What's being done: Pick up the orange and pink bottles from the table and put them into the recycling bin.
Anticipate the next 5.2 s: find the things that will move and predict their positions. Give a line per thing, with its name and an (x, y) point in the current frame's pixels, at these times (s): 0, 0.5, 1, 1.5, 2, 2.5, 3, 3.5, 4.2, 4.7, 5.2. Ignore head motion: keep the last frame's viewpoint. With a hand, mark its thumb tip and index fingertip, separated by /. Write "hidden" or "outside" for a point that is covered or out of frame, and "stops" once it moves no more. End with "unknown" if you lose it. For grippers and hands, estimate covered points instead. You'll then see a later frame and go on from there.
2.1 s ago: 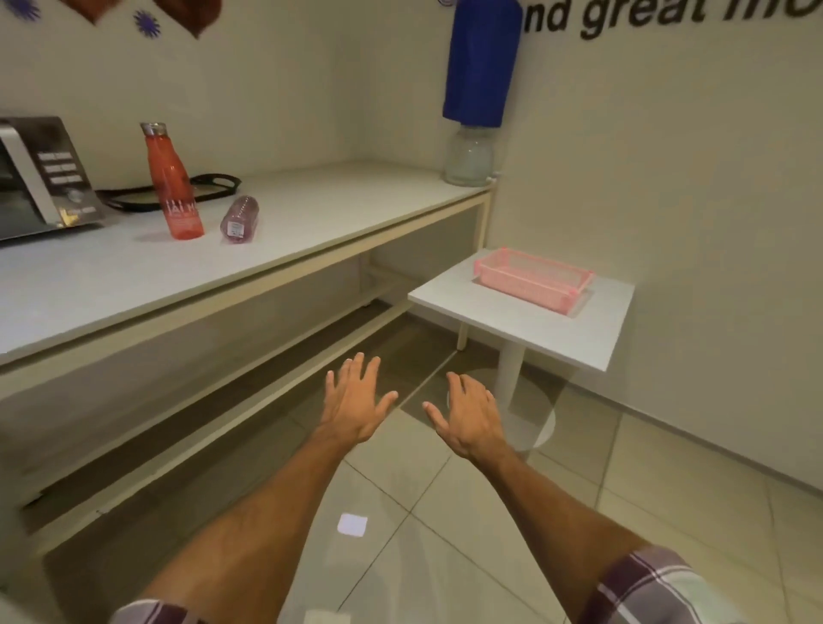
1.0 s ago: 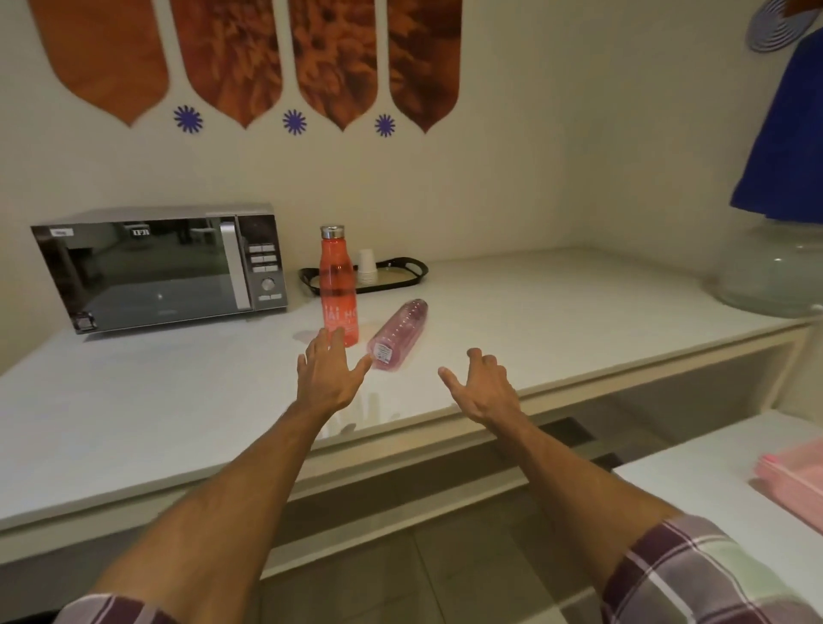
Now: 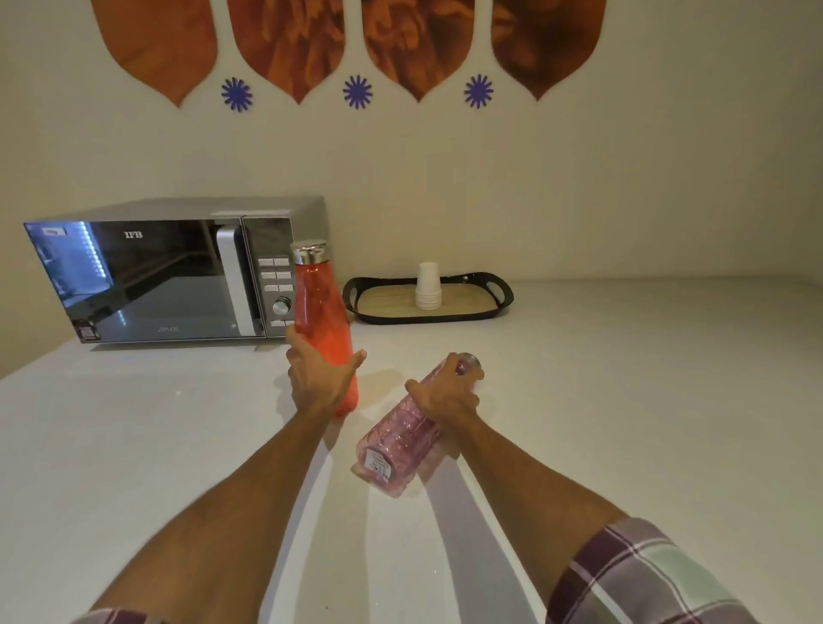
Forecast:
orange bottle: (323, 329) (329, 337) (259, 430) outside hidden hidden hidden hidden outside outside outside
pink bottle: (414, 426) (413, 420) (358, 494) outside outside hidden hidden hidden outside outside outside
left hand: (365, 350)/(300, 326) (360, 358)/(302, 322) (275, 470)/(214, 416) outside unknown
right hand: (407, 382)/(451, 359) (400, 381)/(440, 343) (305, 473)/(357, 398) outside unknown

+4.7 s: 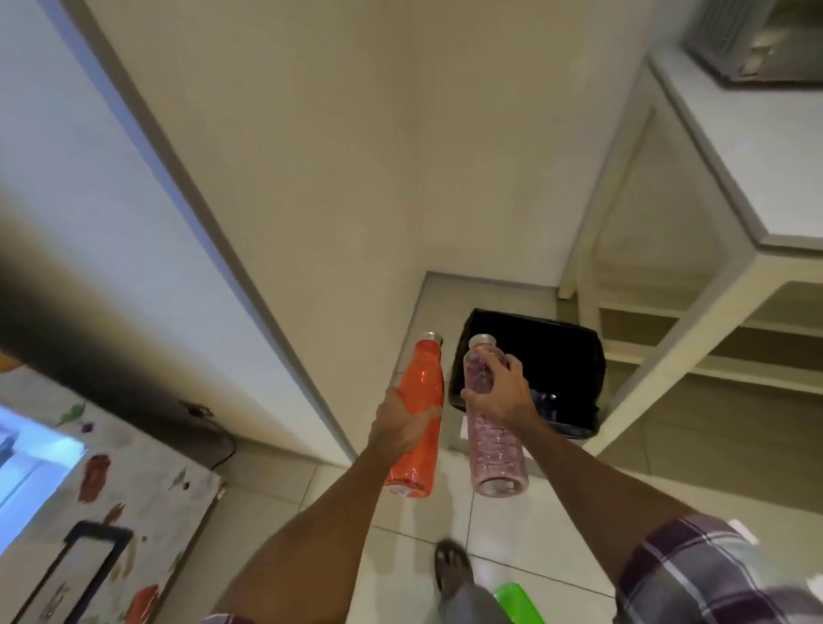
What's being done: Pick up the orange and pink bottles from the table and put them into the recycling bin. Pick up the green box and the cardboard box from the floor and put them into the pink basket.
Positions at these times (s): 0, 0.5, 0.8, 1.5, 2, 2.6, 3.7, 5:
orange bottle: (419, 414) (475, 395) (486, 404) (501, 407) (498, 406) (504, 397) (504, 397) hidden
pink bottle: (491, 418) (527, 406) (525, 416) (523, 426) (514, 408) (523, 397) (523, 397) hidden
left hand: (441, 406)/(402, 391) (501, 348)/(476, 339) (513, 351)/(487, 342) (511, 371)/(503, 355) (504, 366)/(502, 361) (517, 327)/(513, 315) (587, 475)/(602, 436) outside/(569, 599)
right hand: (463, 393)/(479, 353) (511, 344)/(532, 323) (514, 347)/(534, 336) (517, 366)/(531, 361) (515, 368)/(522, 371) (521, 332)/(539, 324) (608, 504)/(654, 498) outside

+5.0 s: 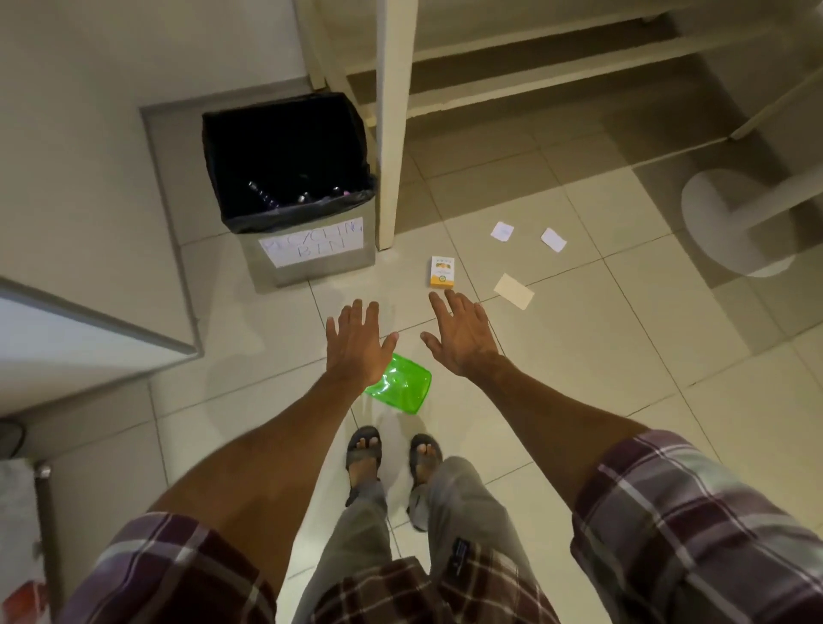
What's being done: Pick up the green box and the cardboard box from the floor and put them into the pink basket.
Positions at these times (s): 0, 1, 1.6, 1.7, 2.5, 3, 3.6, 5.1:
green plastic box lid: (400, 383) (400, 383) (400, 383) (396, 381) (410, 333) (415, 308) (405, 294) (476, 167)
small white and yellow cardboard box: (442, 272) (442, 272) (442, 272) (442, 272) (442, 272) (442, 272) (441, 271) (540, 170)
left hand: (392, 331)/(371, 302) (392, 378)/(372, 368) (384, 390)/(367, 380) (384, 388)/(366, 379) (390, 347)/(388, 334) (394, 310)/(393, 301) (388, 298)/(386, 290) (437, 159)/(441, 149)
right hand: (425, 331)/(436, 291) (412, 369)/(411, 350) (416, 363)/(411, 358) (415, 362)/(411, 358) (444, 328)/(442, 327) (447, 290)/(454, 281) (433, 275)/(443, 263) (517, 176)/(546, 144)

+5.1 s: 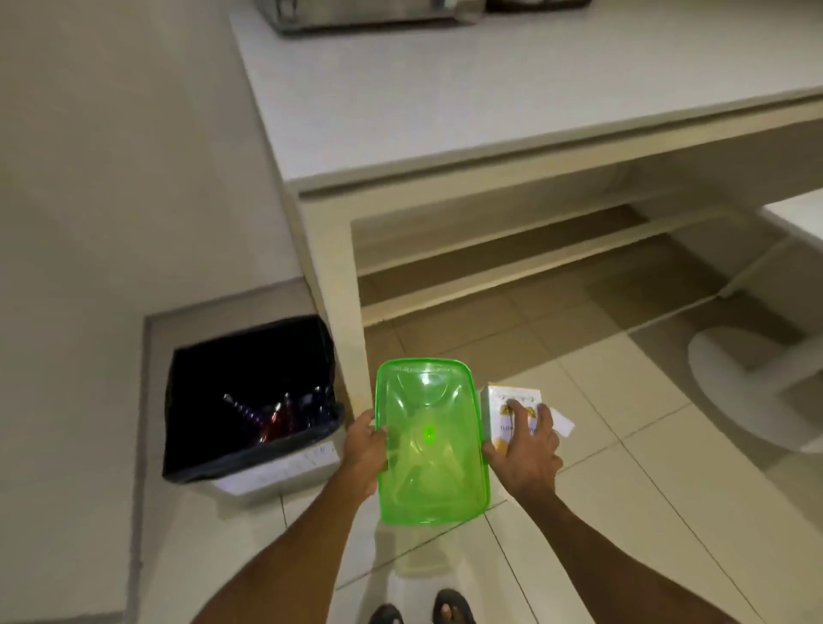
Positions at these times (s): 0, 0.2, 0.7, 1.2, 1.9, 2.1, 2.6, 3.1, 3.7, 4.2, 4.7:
green plastic box lid: (431, 439) (464, 415) (661, 410) outside outside outside outside outside outside outside outside
small white and yellow cardboard box: (513, 417) (556, 408) (761, 421) outside outside outside outside outside outside outside outside
left hand: (383, 433)/(390, 416) (412, 400)/(426, 382) (588, 373)/(595, 358) outside outside outside outside outside outside outside outside
right hand: (482, 445)/(511, 402) (524, 434)/(557, 395) (725, 446)/(782, 412) outside outside outside outside outside outside outside outside

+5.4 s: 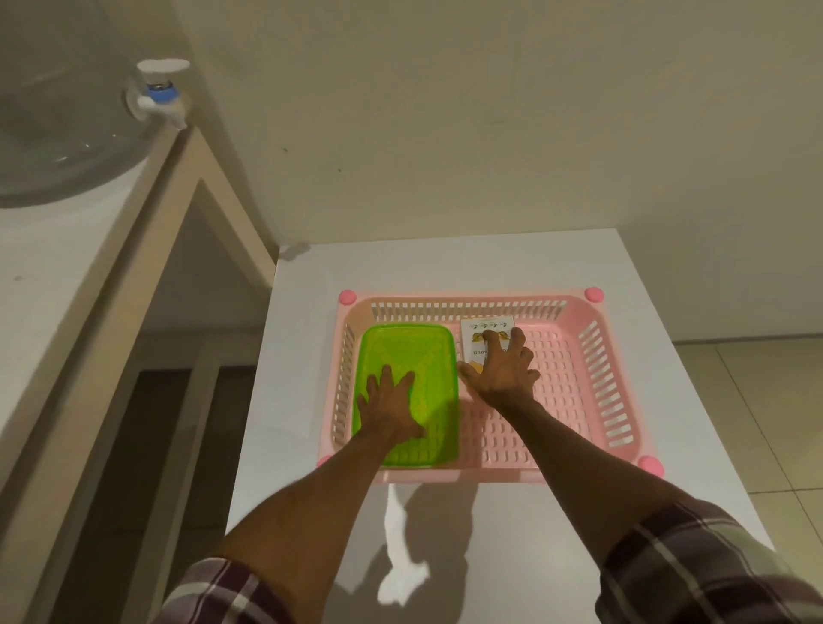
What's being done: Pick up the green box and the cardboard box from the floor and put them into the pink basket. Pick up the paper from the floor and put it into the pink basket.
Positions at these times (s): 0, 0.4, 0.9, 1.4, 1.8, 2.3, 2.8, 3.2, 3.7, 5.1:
left hand: (427, 434)/(408, 368) (427, 417)/(409, 358) (421, 373)/(398, 337) (381, 504)/(325, 453) outside outside unknown
right hand: (459, 363)/(487, 333) (461, 365)/(486, 336) (452, 376)/(483, 336) (415, 490)/(424, 412) outside outside unknown

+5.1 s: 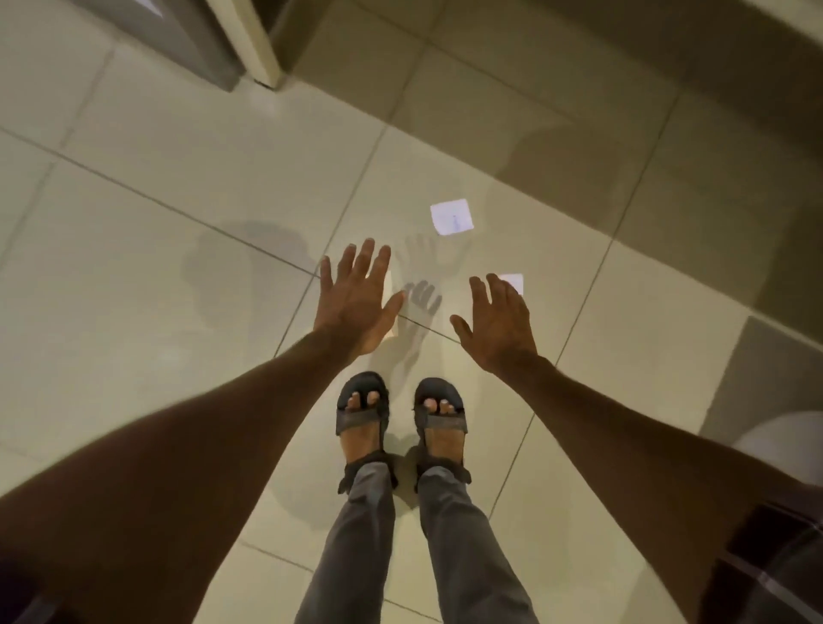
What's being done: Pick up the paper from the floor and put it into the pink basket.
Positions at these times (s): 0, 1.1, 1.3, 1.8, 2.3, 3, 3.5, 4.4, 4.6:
white paper slip: (512, 284) (501, 296) (487, 293) (423, 266) (391, 244) (384, 266) (369, 277) (326, 301) (328, 298)
white paper slip with blue writing: (451, 216) (451, 216) (451, 216) (451, 216) (446, 219) (441, 243) (379, 277) (328, 303) (330, 300)
left hand: (401, 288)/(383, 243) (436, 280)/(429, 252) (441, 284)/(436, 254) (419, 260)/(410, 251) (386, 237)/(381, 229) (372, 262)/(372, 254) (364, 282)/(356, 267) (312, 302)/(310, 290) (313, 299)/(311, 288)
right hand: (455, 315)/(478, 276) (501, 293)/(526, 286) (503, 286)/(508, 283) (435, 262)/(445, 256) (455, 231)/(446, 201) (438, 244)/(448, 238) (372, 275)/(382, 265) (376, 294)/(383, 265) (383, 278)/(382, 266)

